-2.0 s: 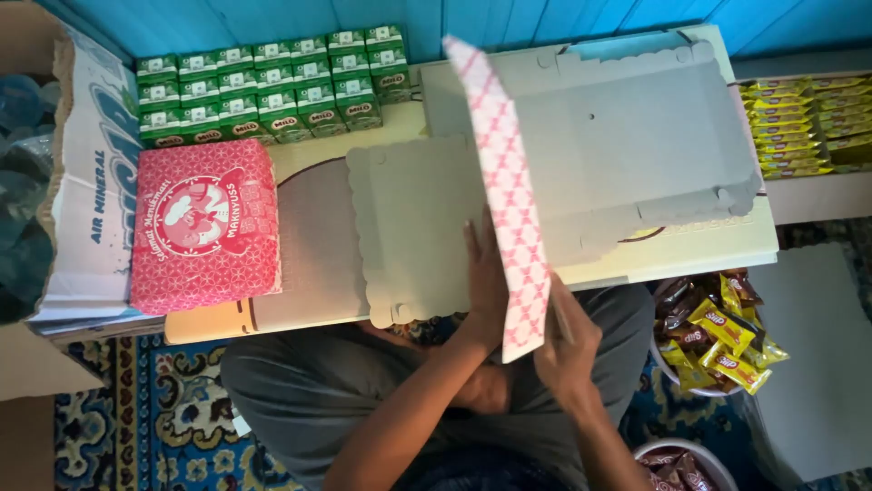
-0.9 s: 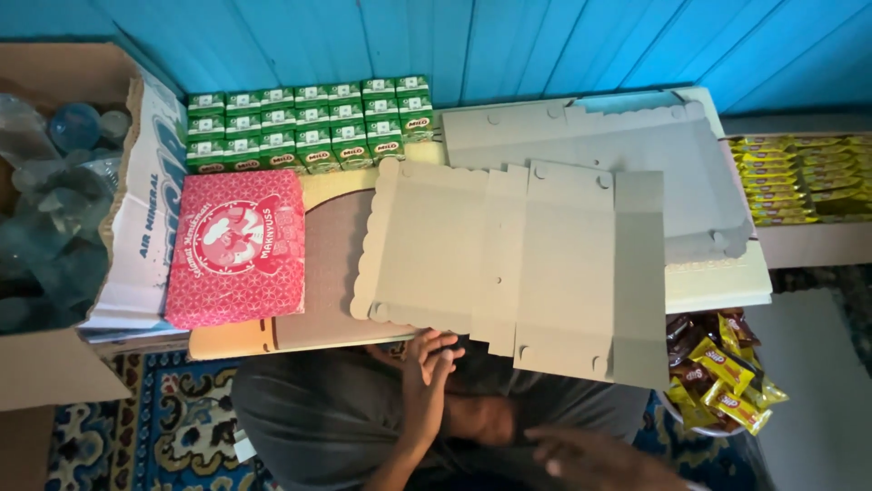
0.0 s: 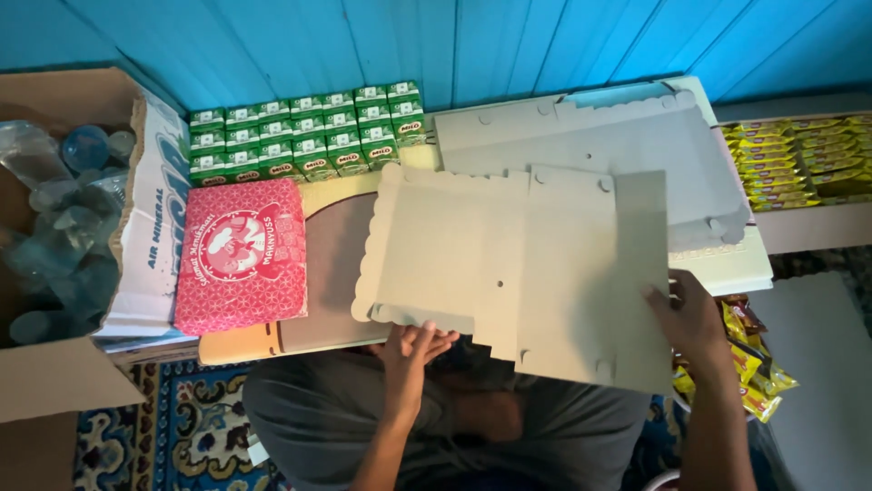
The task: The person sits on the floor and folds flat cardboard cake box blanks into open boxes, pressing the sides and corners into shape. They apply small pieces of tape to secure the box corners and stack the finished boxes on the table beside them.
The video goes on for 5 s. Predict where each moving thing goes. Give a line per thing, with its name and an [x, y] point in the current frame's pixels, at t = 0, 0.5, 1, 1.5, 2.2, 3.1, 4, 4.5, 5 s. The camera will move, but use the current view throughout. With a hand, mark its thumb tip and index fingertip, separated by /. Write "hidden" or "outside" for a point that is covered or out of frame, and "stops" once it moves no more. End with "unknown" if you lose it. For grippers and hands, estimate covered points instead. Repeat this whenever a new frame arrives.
pink-patterned cardboard cake box blank: [518, 270] [548, 276] [493, 220] [484, 196] [485, 187] [481, 187] [484, 200] [484, 200] [495, 204]
left hand: [429, 326]/[427, 314] [456, 312]/[450, 303] [421, 163]/[414, 151] [404, 147]/[366, 100] [495, 259]/[475, 210] [490, 267]/[471, 224] [433, 404]/[435, 395] [422, 375]/[407, 351] [437, 370]/[418, 348]
right hand: [650, 295]/[658, 278] [646, 355]/[650, 338] [504, 330]/[515, 308] [494, 314]/[495, 314] [511, 225]/[507, 201] [490, 222]/[496, 181] [574, 243]/[577, 229] [662, 313]/[662, 300] [616, 300]/[631, 289]

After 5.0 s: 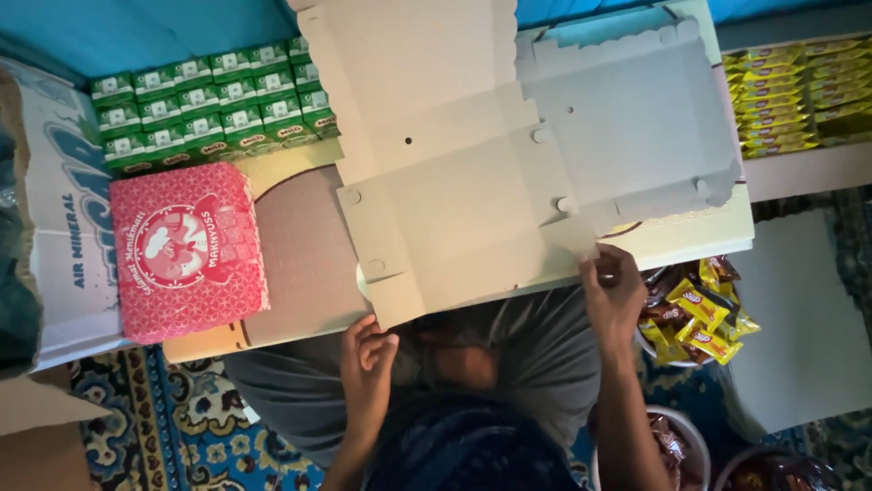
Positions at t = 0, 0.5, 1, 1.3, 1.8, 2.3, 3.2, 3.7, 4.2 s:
left hand: [394, 343]/[374, 319] [444, 309]/[422, 290] [438, 317]/[430, 291] [447, 320]/[426, 297] [444, 316]/[425, 288] [437, 292]/[412, 263] [436, 279]/[398, 249] [453, 263]/[406, 250] [453, 255]/[411, 245]
right hand: [583, 262]/[599, 248] [548, 267]/[556, 251] [553, 268]/[550, 256] [546, 275]/[555, 251] [553, 273]/[562, 244] [553, 247]/[562, 220] [533, 234]/[557, 203] [509, 238]/[556, 197] [499, 228]/[549, 197]

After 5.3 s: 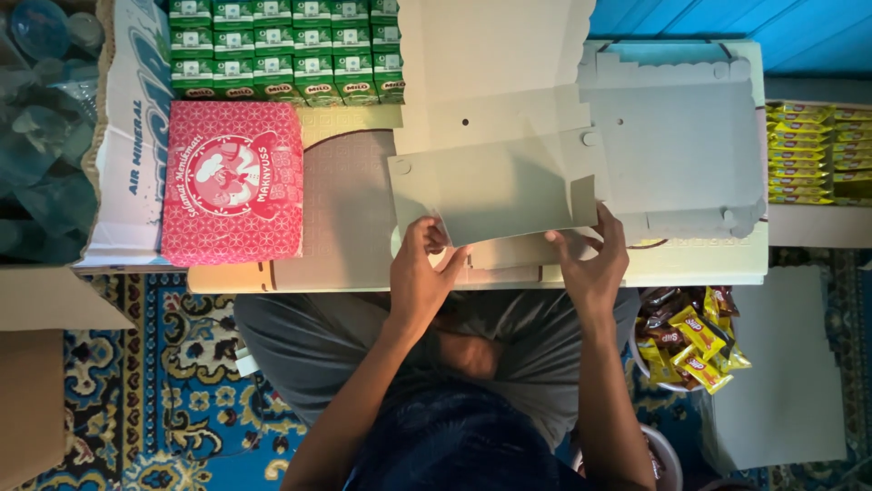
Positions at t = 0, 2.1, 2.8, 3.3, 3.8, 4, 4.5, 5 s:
pink-patterned cardboard cake box blank: [495, 142] [498, 135] [497, 136] [505, 135] [512, 138] stops
left hand: [469, 248]/[436, 222] outside/[443, 475] [422, 256]/[397, 226] [430, 239]/[417, 213] [462, 253]/[458, 237] [467, 257]/[462, 235] [475, 258]/[466, 232] [475, 255]/[472, 231]
right hand: [545, 229]/[598, 203] [473, 240]/[460, 217] [480, 238]/[475, 202] [489, 236]/[485, 202] [507, 253]/[507, 250] [507, 255]/[513, 253] [501, 245]/[507, 247] [502, 244]/[505, 242]

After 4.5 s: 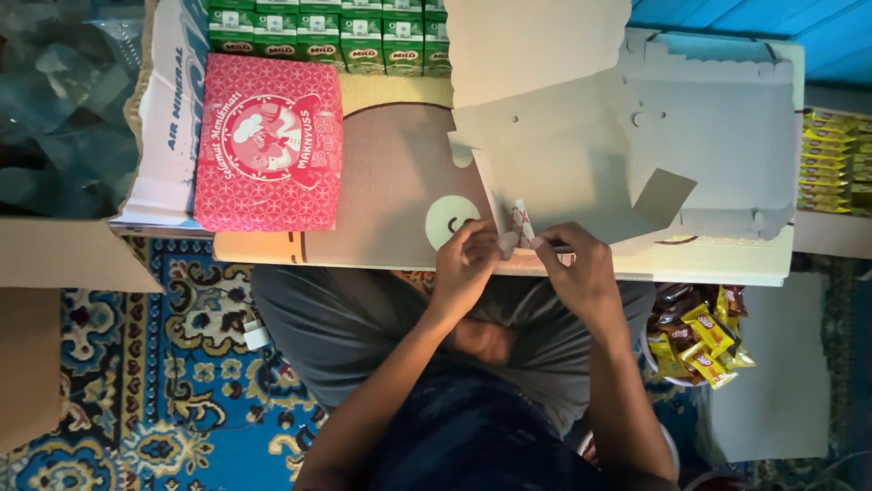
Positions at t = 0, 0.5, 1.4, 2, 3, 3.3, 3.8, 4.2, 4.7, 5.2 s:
left hand: [502, 249]/[493, 221] [502, 245]/[498, 221] [529, 274]/[467, 216] [526, 261]/[502, 211] [537, 253]/[508, 194] [541, 249]/[507, 192] [538, 247]/[511, 186] [507, 253]/[463, 199] [488, 250]/[455, 215] [505, 235]/[492, 221]
right hand: [536, 238]/[541, 240] [537, 236]/[539, 235] [595, 259]/[625, 240] [634, 227]/[673, 187] [586, 231]/[665, 171] [581, 240]/[671, 171] [524, 232]/[537, 203] [527, 223]/[526, 207] [530, 222]/[529, 208] [527, 237]/[524, 219]

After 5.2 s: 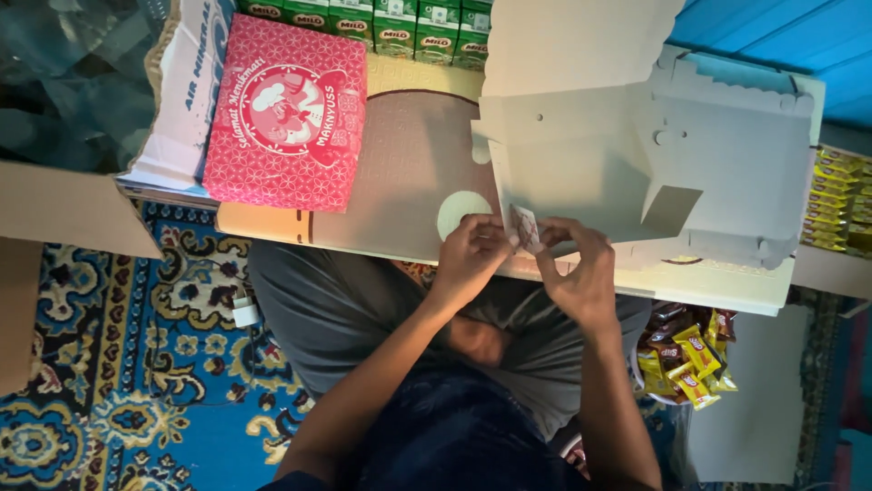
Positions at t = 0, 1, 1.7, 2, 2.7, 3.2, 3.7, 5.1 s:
left hand: [517, 238]/[504, 223] [515, 238]/[512, 223] [513, 235]/[511, 221] [511, 237]/[511, 222] [520, 237]/[513, 219] [522, 237]/[510, 218] [523, 233]/[509, 219] [488, 221]/[520, 208]

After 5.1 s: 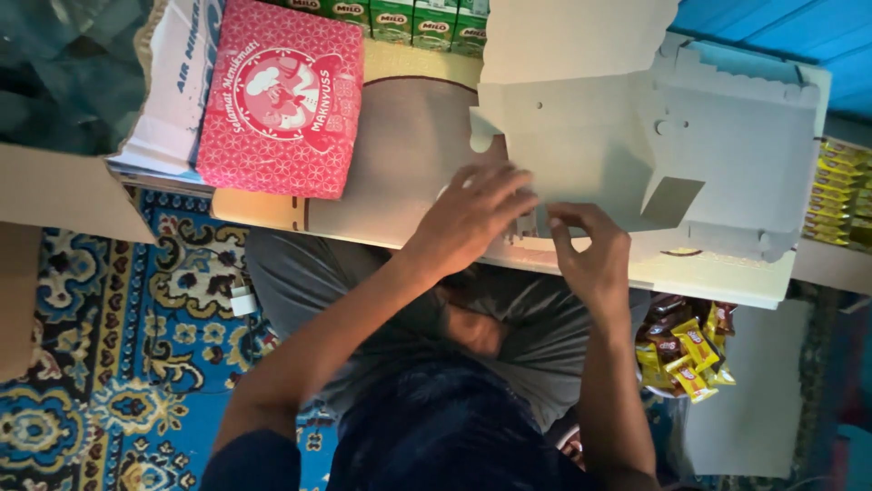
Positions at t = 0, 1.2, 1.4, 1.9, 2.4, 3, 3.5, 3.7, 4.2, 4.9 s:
pink-patterned cardboard cake box blank: [574, 123] [584, 128] [586, 130] [584, 129] [582, 130] [579, 130] [580, 129] [582, 131] [581, 131] [586, 137]
left hand: [499, 213]/[533, 201] [501, 206]/[532, 210] [504, 205]/[535, 213] [505, 210]/[547, 222] [504, 210]/[538, 217] [503, 216]/[537, 213] [521, 221]/[538, 221] [517, 223]/[520, 218] [517, 214]/[519, 217] [529, 252]/[520, 191]
right hand: [556, 222]/[551, 209] [537, 216]/[545, 225] [544, 221]/[545, 226] [550, 223]/[545, 225] [547, 221]/[544, 225] [549, 218]/[546, 225] [547, 218]/[547, 221] [574, 231]/[564, 220] [555, 245]/[562, 234] [537, 257]/[558, 239]

